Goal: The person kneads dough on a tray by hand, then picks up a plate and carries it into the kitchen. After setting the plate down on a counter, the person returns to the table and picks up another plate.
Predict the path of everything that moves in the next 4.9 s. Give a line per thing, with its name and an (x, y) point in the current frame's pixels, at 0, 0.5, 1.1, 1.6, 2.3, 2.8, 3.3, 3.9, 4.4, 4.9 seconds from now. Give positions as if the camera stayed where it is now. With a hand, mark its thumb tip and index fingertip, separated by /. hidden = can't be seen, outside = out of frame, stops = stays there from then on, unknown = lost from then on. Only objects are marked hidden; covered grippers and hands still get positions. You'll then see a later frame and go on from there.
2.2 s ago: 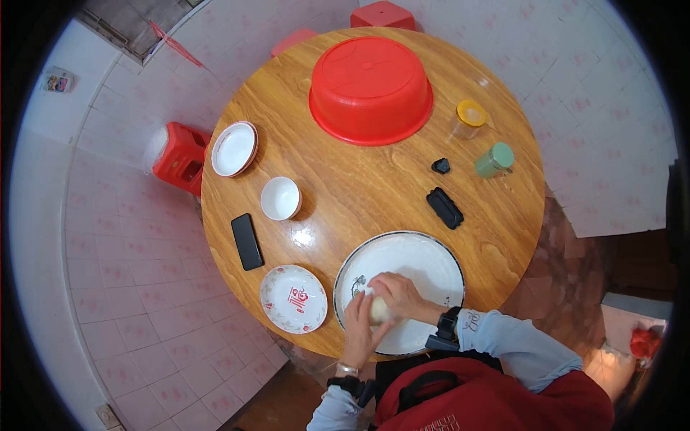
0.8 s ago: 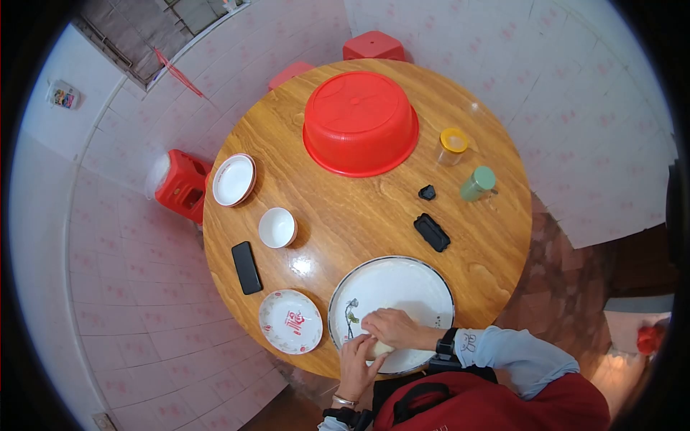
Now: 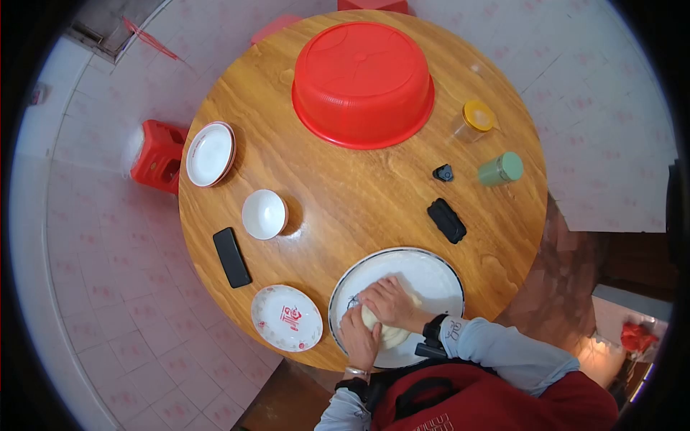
pale dough ball: (388, 324) (385, 331) (394, 343) (385, 322) (400, 359) (393, 344) (389, 325) (387, 340) (386, 326) (382, 311)
left hand: (379, 325)/(360, 305) (384, 333)/(363, 314) (394, 353)/(378, 336) (376, 312)/(359, 296) (407, 368)/(388, 351) (399, 353)/(382, 334) (384, 320)/(366, 305) (399, 348)/(379, 328) (393, 336)/(374, 314) (383, 307)/(362, 289)
right hand: (365, 307)/(363, 300) (365, 309)/(366, 306) (384, 344)/(376, 336) (363, 285)/(364, 283) (396, 351)/(394, 345) (387, 336)/(382, 330) (371, 290)/(375, 288) (382, 326)/(383, 323) (377, 314)/(374, 309) (367, 272)/(369, 275)

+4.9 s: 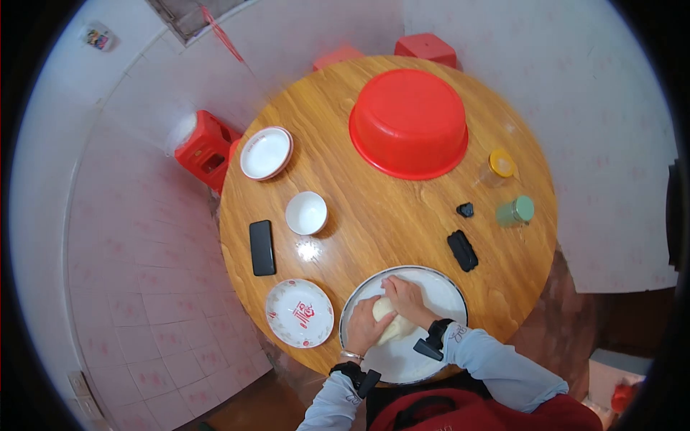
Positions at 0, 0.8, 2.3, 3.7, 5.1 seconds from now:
pale dough ball: (392, 320) (393, 331) (395, 332) (408, 332) (407, 341)
left hand: (394, 315)/(378, 297) (395, 327)/(385, 310) (392, 335)/(381, 311) (394, 293)/(391, 284) (393, 308)/(391, 301)
right hand: (385, 282)/(386, 286) (385, 304)/(382, 294) (386, 295)/(384, 292) (395, 285)/(397, 277) (394, 300)/(392, 289)

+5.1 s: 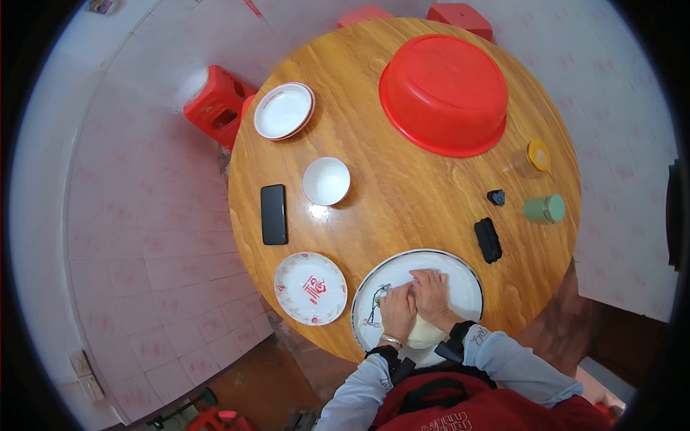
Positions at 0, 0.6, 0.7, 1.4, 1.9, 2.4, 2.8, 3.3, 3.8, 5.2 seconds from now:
pale dough ball: (422, 330) (423, 350) (422, 356) (420, 331) (411, 331) (414, 316) (422, 335) (403, 338) (403, 327) (405, 329)
left hand: (410, 293)/(409, 285) (416, 340)/(415, 336) (415, 347)/(414, 342) (407, 295)/(407, 287) (378, 339)/(378, 333) (383, 299)/(396, 303) (405, 314)/(402, 323) (388, 323)/(383, 313) (387, 287)/(384, 278) (388, 287)/(385, 279)
right hand: (413, 285)/(412, 273) (424, 326)/(419, 321) (420, 344)/(416, 334) (417, 291)/(414, 280) (404, 304)/(405, 302) (430, 276)/(415, 289) (413, 307)/(408, 308) (386, 326)/(384, 315) (387, 280)/(387, 271) (389, 280)/(388, 271)

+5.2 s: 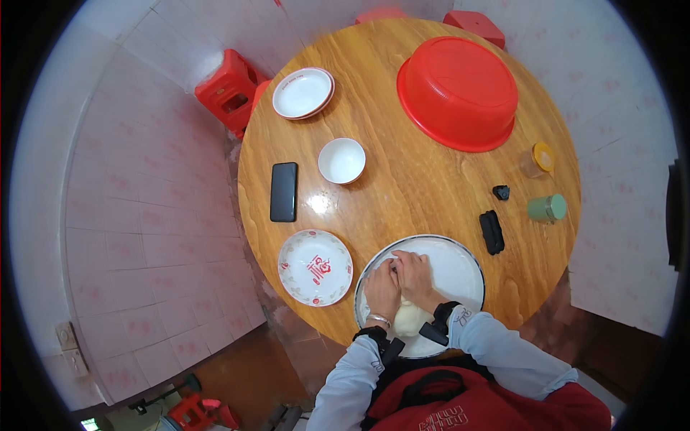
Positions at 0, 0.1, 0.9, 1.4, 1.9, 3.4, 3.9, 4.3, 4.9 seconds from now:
pale dough ball: (409, 314) (410, 316) (436, 304) (433, 307) (430, 290) (425, 294) (426, 323) (433, 322) (421, 308)
left hand: (394, 270)/(391, 262) (394, 271)/(390, 265) (433, 263)/(428, 255) (427, 295)/(425, 281) (421, 260)/(417, 246) (405, 258)/(403, 246) (414, 296)/(411, 287) (417, 316)/(412, 307) (400, 281)/(399, 273)
right hand: (396, 263)/(395, 254) (395, 264)/(395, 258) (443, 261)/(436, 259) (431, 280)/(429, 273) (423, 245)/(421, 238) (412, 246)/(413, 246) (416, 292)/(415, 290) (414, 318)/(415, 306) (403, 275)/(403, 266)

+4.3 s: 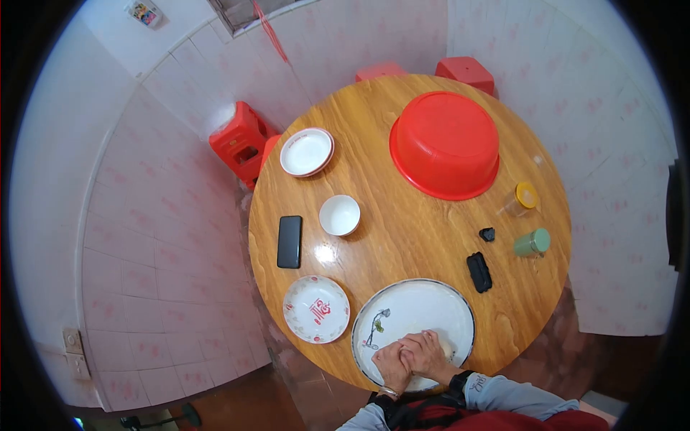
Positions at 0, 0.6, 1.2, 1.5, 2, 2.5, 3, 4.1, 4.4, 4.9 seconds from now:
pale dough ball: (423, 356) (411, 343) (422, 353) (421, 369) (417, 355) (418, 347) (420, 353) (427, 365) (412, 370) (409, 353)
left hand: (408, 350)/(403, 343) (393, 321)/(392, 313) (402, 345)/(402, 338) (410, 361)/(408, 351) (408, 340)/(407, 330) (407, 314)/(404, 310) (393, 328)/(392, 325) (416, 331)/(415, 320) (416, 357)/(410, 339) (398, 317)/(394, 308)
right hand: (405, 352)/(404, 341) (395, 315)/(394, 307) (429, 306)/(424, 307) (414, 354)/(414, 341) (410, 328)/(409, 319) (419, 307)/(414, 310) (450, 325)/(438, 327) (419, 321)/(417, 322) (401, 360)/(401, 351) (394, 305)/(395, 299)

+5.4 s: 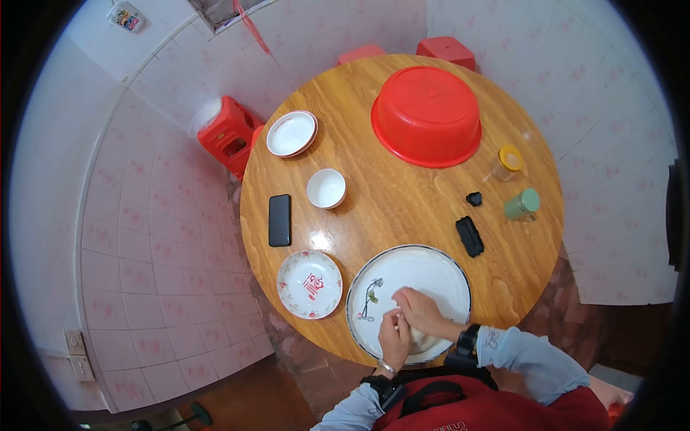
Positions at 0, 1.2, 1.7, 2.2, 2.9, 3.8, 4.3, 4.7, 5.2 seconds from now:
pale dough ball: (419, 338) (406, 329) (404, 323) (415, 313) (409, 294) (410, 316) (406, 307) (409, 307) (417, 309)
left hand: (403, 317)/(400, 310) (390, 305)/(385, 299) (374, 313)/(387, 310) (400, 279)/(403, 276) (391, 263)/(389, 250) (391, 304)/(386, 294) (392, 283)/(394, 273) (391, 272)/(390, 266) (405, 275)/(402, 268)
right hand: (399, 300)/(397, 302) (393, 293)/(394, 293) (408, 286)/(402, 295) (410, 280)/(411, 273) (398, 257)/(399, 250) (393, 307)/(394, 299) (398, 278)/(398, 276) (399, 269)/(399, 272) (416, 277)/(413, 277)

